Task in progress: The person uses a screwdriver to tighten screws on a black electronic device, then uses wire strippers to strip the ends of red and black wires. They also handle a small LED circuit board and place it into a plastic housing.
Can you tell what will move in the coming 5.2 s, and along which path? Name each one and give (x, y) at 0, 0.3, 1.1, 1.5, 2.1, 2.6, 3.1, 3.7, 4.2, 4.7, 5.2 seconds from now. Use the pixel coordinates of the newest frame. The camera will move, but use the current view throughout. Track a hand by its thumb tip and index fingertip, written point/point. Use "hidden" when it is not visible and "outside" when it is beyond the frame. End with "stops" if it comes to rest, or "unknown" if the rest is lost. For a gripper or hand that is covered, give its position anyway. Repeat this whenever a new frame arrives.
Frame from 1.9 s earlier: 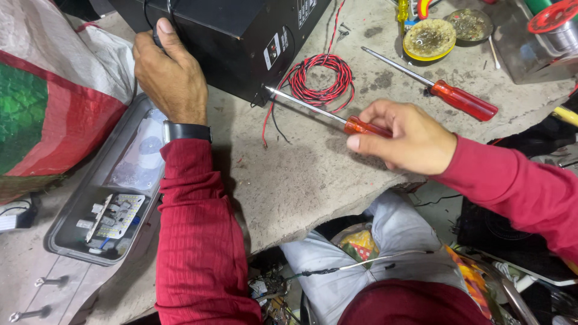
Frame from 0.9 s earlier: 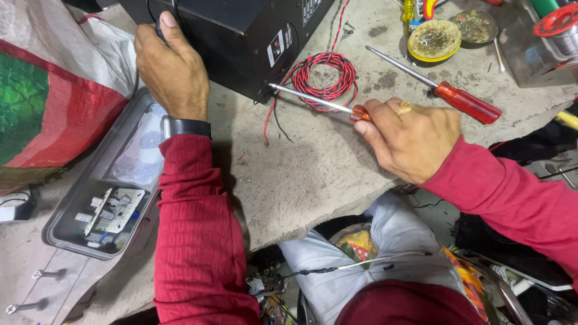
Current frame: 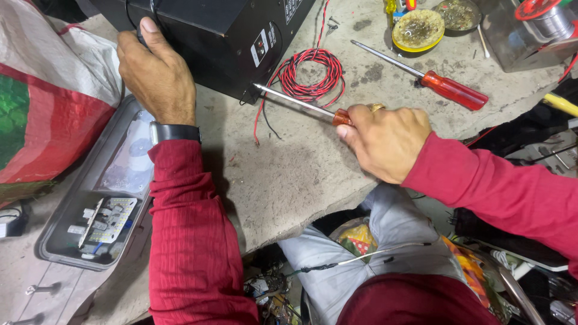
red-handled screwdriver: (334, 116) (335, 115) (448, 69) (453, 63) (438, 60) (410, 82) (408, 77) (410, 77) (409, 68) (350, 104) (343, 103)
small metal screw: hidden hidden hidden hidden (345, 7) (338, 3) outside outside outside (268, 72) (265, 72)
left hand: (148, 19)/(148, 39) (151, 19)/(150, 41) (341, 41)/(343, 32) (328, 31)/(330, 24) outside outside outside outside outside/(348, 2) (128, 10)/(128, 19) outside/(176, 14)
right hand: (343, 129)/(360, 116) (346, 130)/(359, 128) (455, 97)/(448, 86) (456, 95)/(462, 79) (440, 92)/(439, 80) (415, 104)/(430, 75) (415, 104)/(428, 75) (414, 104)/(429, 77) (429, 99)/(426, 72) (375, 123)/(371, 97) (364, 122)/(374, 98)

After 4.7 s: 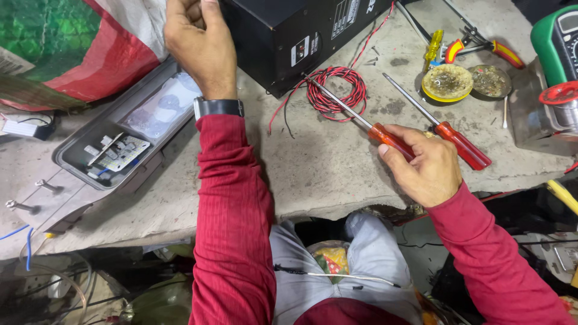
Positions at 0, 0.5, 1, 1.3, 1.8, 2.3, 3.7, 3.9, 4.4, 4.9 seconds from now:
red-handled screwdriver: (368, 127) (361, 123) (376, 131) (377, 128) (379, 117) (378, 119) (375, 117) (376, 115) (375, 115) (368, 116)
left hand: outside outside/(244, 3) (365, 122)/(362, 115) (370, 119)/(370, 110) (364, 116)/(369, 110) (362, 116)/(360, 110) (361, 111)/(360, 106) (359, 110)/(359, 103) (359, 111)/(360, 105) (348, 115)/(358, 105)
right hand: (385, 150)/(389, 126) (375, 145)/(390, 127) (388, 158)/(412, 127) (414, 131)/(416, 128) (404, 118)/(394, 147) (392, 145)/(416, 121) (393, 112)/(386, 139) (396, 128)/(417, 119) (384, 132)/(393, 127) (386, 125)/(396, 138)

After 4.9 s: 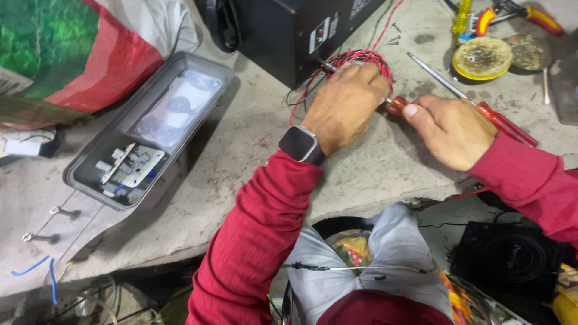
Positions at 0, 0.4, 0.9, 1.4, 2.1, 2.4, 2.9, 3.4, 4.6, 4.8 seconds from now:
red-handled screwdriver: (390, 103) (429, 131) (475, 161) (523, 121) (524, 139) (515, 140) (505, 106) (505, 106) (476, 121) (474, 120)
black speaker box: (294, 27) (294, 27) (294, 27) (294, 27) (294, 27) (294, 27) outside outside stops
small metal screw: hidden hidden hidden hidden (451, 64) (462, 49) (456, 18) (474, 4) (416, 30) (415, 29)
left hand: (370, 103)/(380, 91) (400, 60)/(394, 56) (401, 51)/(393, 44) (444, 26)/(440, 24) (452, 60)/(448, 63) (507, 57)/(512, 15) outside (405, 43)/(403, 34) (408, 19)/(405, 4) (409, 17)/(403, 8)
right hand: (410, 111)/(419, 124) (454, 144)/(457, 143) (500, 182)/(502, 167) (535, 150)/(553, 131) (537, 168)/(567, 147) (533, 168)/(538, 151) (509, 139)/(532, 116) (511, 140)/(526, 130) (486, 155)/(507, 137) (480, 156)/(504, 139)

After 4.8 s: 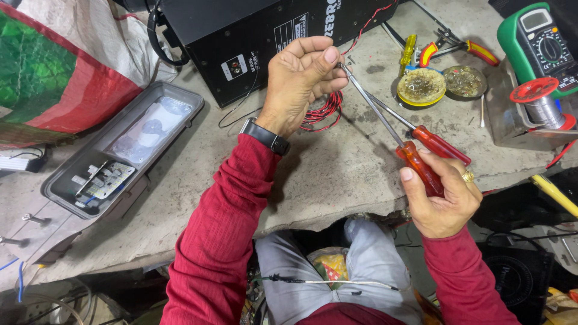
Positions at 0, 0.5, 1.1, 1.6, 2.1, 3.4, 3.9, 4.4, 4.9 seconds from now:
red-handled screwdriver: (397, 138) (395, 138) (382, 138) (334, 126) (330, 120) (335, 116) (335, 113) stops
small metal screw: (340, 61) (338, 62) (331, 68) (289, 68) (286, 67) (278, 65) (276, 68) (268, 69) (274, 67)
left hand: (331, 52)/(330, 44) (331, 51)/(329, 46) (328, 55)/(320, 46) (304, 78)/(312, 79) (299, 85)/(307, 79) (323, 116)/(326, 109) (325, 112)/(328, 104) (326, 109)/(329, 99) (323, 107)/(326, 96)
right hand: (406, 170)/(423, 154) (400, 168)/(419, 154) (392, 167)/(406, 147) (344, 157)/(346, 129) (341, 149)/(343, 122) (344, 125)/(360, 122) (345, 116)/(357, 136) (365, 130)/(371, 124) (359, 139)/(370, 138)

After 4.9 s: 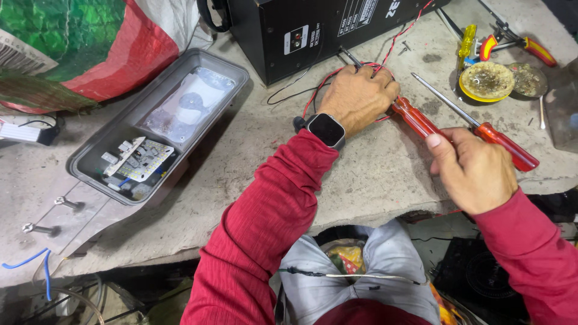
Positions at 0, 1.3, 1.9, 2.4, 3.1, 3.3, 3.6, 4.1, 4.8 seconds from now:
red-handled screwdriver: (397, 103) (397, 100) (397, 104) (397, 106) (482, 128) (499, 169) (497, 183) (477, 188) (491, 201)
left hand: (383, 98)/(387, 87) (377, 96)/(376, 86) (376, 93)/(377, 85) (375, 95)/(377, 85) (406, 106)/(415, 82) (444, 137)/(435, 117) (446, 144)/(439, 132) (440, 87)/(440, 97) (457, 99)/(449, 111)
right hand: (432, 137)/(438, 137) (418, 109)/(415, 114) (412, 125)/(410, 139) (411, 130)/(435, 108) (514, 155)/(494, 152) (531, 201)/(512, 191) (523, 214)/(504, 202) (497, 221)/(492, 203) (498, 227)/(523, 212)

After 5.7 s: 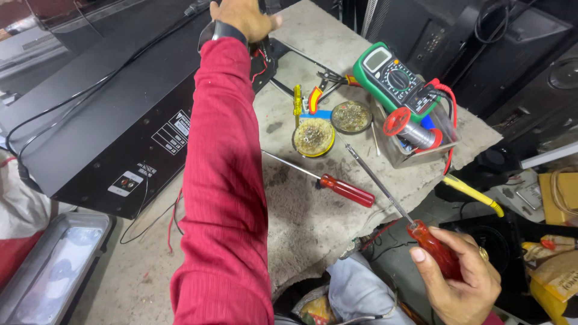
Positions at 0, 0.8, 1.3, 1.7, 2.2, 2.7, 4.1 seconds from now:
red-handled screwdriver: (409, 220) (330, 122) (317, 113) (314, 109) (324, 95) (318, 99) (323, 100)
black speaker box: (144, 104) (124, 110) stops
left hand: (281, 19)/outside (246, 67)/(247, 18) (250, 67)/(247, 23) (253, 62)/(242, 39) (260, 49)/(247, 36) (286, 76)/(284, 73) (279, 72)/(285, 63)
right hand: (416, 247)/(438, 228) (338, 144)/(351, 128) (325, 134)/(333, 116) (330, 131)/(329, 114) (333, 111)/(349, 104) (330, 125)/(339, 101) (326, 128)/(343, 108)

